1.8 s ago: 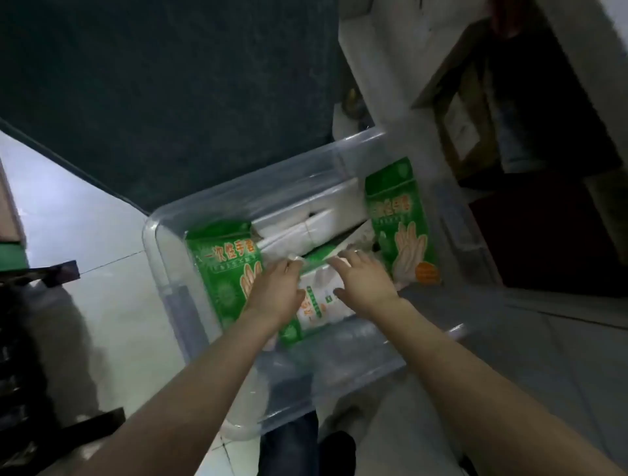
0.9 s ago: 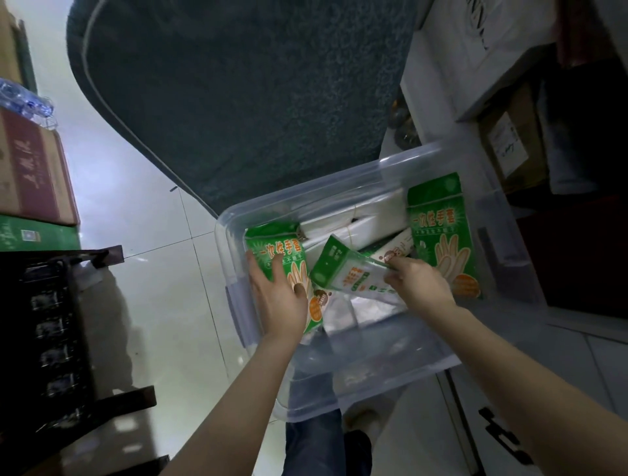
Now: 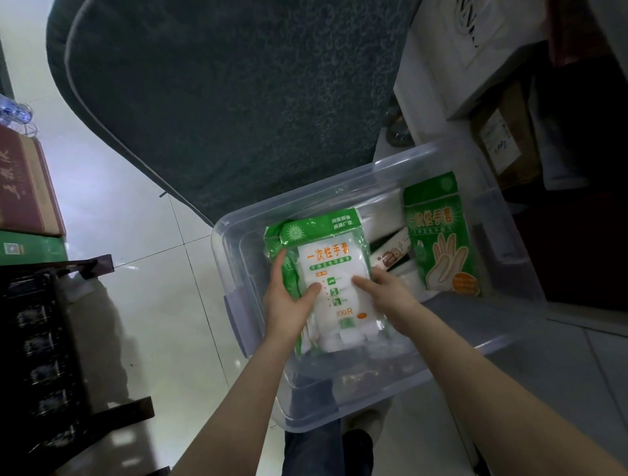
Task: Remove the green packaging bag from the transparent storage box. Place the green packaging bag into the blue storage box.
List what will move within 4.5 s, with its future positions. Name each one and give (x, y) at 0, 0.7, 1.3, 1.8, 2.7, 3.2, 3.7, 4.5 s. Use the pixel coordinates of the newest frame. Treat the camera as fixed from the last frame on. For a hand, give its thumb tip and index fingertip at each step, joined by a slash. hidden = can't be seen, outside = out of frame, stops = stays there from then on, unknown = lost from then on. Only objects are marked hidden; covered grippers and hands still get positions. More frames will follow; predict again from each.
green disposable glove packet: (441, 236) (441, 222) (430, 223) (467, 273) hidden hidden outside outside
green disposable glove packet: (283, 270) (346, 227) (336, 229) (356, 218) hidden hidden hidden hidden
white and green glove packet: (334, 282) (375, 270) (367, 268) (380, 284) hidden hidden hidden hidden
left hand: (321, 285)/(288, 246) (368, 273)/(368, 225) (368, 276)/(365, 242) (387, 284)/(388, 249) unknown
right hand: (353, 279)/(351, 279) (441, 261)/(455, 247) (445, 262)/(430, 218) (490, 301)/(504, 238) unknown

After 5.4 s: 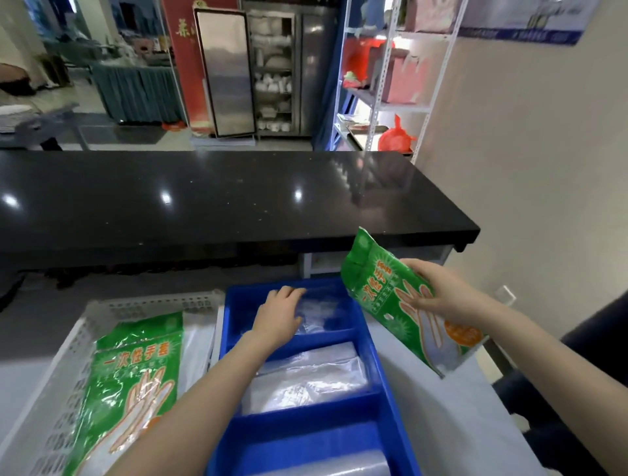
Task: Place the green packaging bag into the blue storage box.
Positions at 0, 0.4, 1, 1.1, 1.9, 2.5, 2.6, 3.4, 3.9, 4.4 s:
green disposable glove packet: (407, 302) (380, 290) (308, 279) (301, 278) (284, 297) (272, 300) (265, 301) (296, 304) stops
green disposable glove packet: (129, 393) (129, 393) (129, 393) (129, 393) (129, 393) (129, 393) (129, 393) (132, 386) (138, 344) (246, 284)
loose clear plastic gloves: (316, 312) (315, 319) (315, 330) (313, 329) (308, 333) (290, 334) (268, 334) (134, 430) (166, 376) (270, 333)
left hand: (301, 315)/(303, 286) (303, 323)/(303, 316) (295, 337)/(307, 316) (290, 332)/(305, 313) (267, 340)/(286, 321) (249, 338)/(267, 318) (230, 345)/(244, 324) (76, 473)/(99, 433) (117, 415)/(125, 384) (214, 354)/(232, 332)
right hand: (405, 302)/(392, 266) (386, 287)/(368, 252) (327, 275)/(301, 248) (320, 274)/(294, 250) (297, 302)/(279, 286) (270, 294)/(255, 270) (243, 299)/(228, 279) (104, 405)/(78, 413) (124, 350)/(104, 346) (238, 261)/(222, 255)

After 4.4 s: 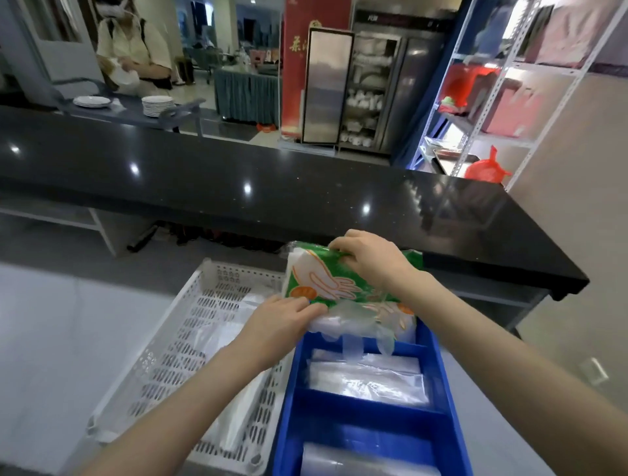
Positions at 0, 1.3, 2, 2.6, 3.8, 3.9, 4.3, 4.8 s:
green disposable glove packet: (343, 275) (368, 301) stops
loose clear plastic gloves: (355, 324) (381, 318) (369, 324) (366, 325) (365, 331) (365, 328) stops
left hand: (305, 328)/(324, 313) (372, 318)/(378, 301) (343, 321)/(353, 315) (350, 330)/(347, 315) (346, 334)/(347, 327) (340, 331)/(344, 319) (344, 325)/(343, 313) (326, 325)/(344, 318)
right hand: (340, 254)/(326, 246) (391, 330)/(383, 303) (406, 331)/(395, 314) (397, 335)/(394, 337) (380, 338)/(387, 344) (387, 338)/(390, 330) (378, 335)/(370, 318) (387, 335)/(383, 327)

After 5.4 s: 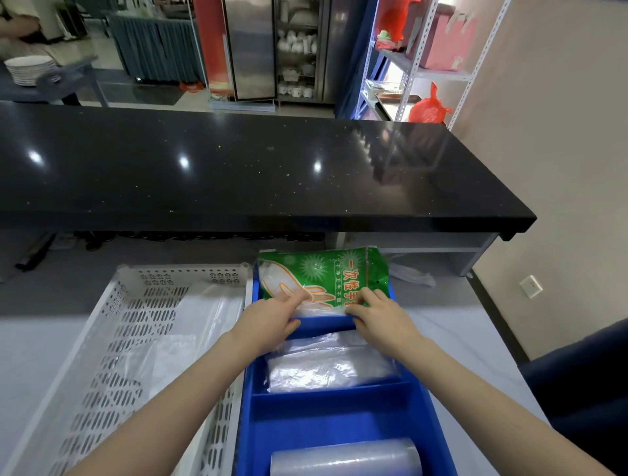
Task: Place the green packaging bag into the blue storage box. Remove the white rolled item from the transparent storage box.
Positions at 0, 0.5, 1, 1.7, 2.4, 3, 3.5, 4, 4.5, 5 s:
loose clear plastic gloves: (322, 309) (324, 309) (328, 308) (321, 311) (310, 306) (315, 300) (327, 296) stops
left hand: (298, 319)/(307, 296) (294, 317)/(296, 308) (302, 308)/(292, 313) (304, 313)/(308, 312) (300, 322)/(286, 322) (289, 308)/(290, 296) (233, 337)/(232, 310) outside outside outside
right hand: (354, 315)/(346, 308) (357, 316)/(351, 307) (350, 314)/(350, 310) (347, 313)/(340, 311) (339, 313)/(339, 321) (351, 303)/(341, 288) (293, 317)/(280, 311) outside outside outside

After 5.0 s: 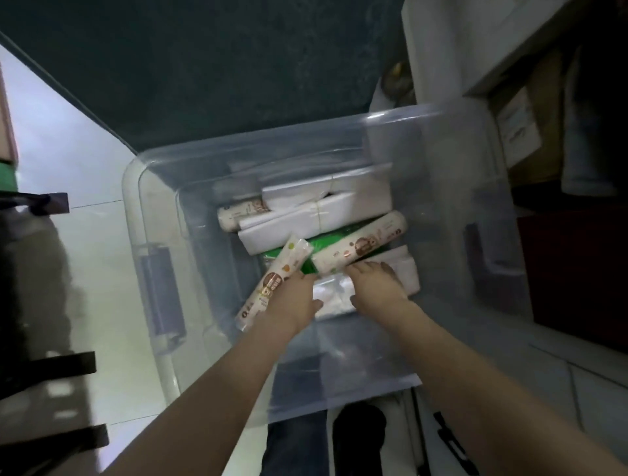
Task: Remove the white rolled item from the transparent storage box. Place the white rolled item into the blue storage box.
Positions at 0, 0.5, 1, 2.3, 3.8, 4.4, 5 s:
white rolled bundle of plastic bags: (319, 186) (319, 186) (334, 206) hidden hidden hidden outside
left hand: (320, 299)/(315, 278) (318, 266)/(316, 261) (298, 208)/(302, 187) unknown
right hand: (356, 292)/(348, 268) (368, 277)/(358, 265) (370, 233)/(361, 218) unknown

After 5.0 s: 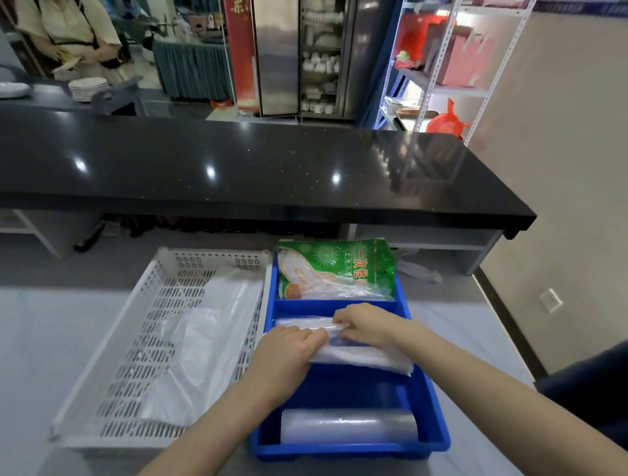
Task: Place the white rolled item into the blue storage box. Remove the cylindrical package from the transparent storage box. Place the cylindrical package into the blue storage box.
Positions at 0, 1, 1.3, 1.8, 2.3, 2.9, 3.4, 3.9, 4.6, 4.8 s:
white rolled bundle of plastic bags: (329, 329) (338, 348) hidden hidden hidden hidden hidden hidden hidden hidden
folded clear plastic bags: (358, 355) (340, 321) (340, 330) (348, 372) stops
white printed cylindrical package: outside outside outside outside outside outside outside outside (160, 389) (250, 356)
white printed cylindrical package: outside outside outside outside outside outside outside outside (299, 386) (346, 381)
left hand: (298, 366)/(318, 354) (312, 343)/(320, 329) (313, 337)/(325, 324) (139, 435)/(149, 412) outside outside outside outside (155, 431)/(145, 359) (239, 391)/(239, 330)
right hand: (340, 335)/(338, 330) (366, 349)/(350, 327) (360, 340)/(345, 317) (178, 407)/(159, 389) outside outside outside outside (272, 422)/(251, 384) (320, 412)/(304, 369)

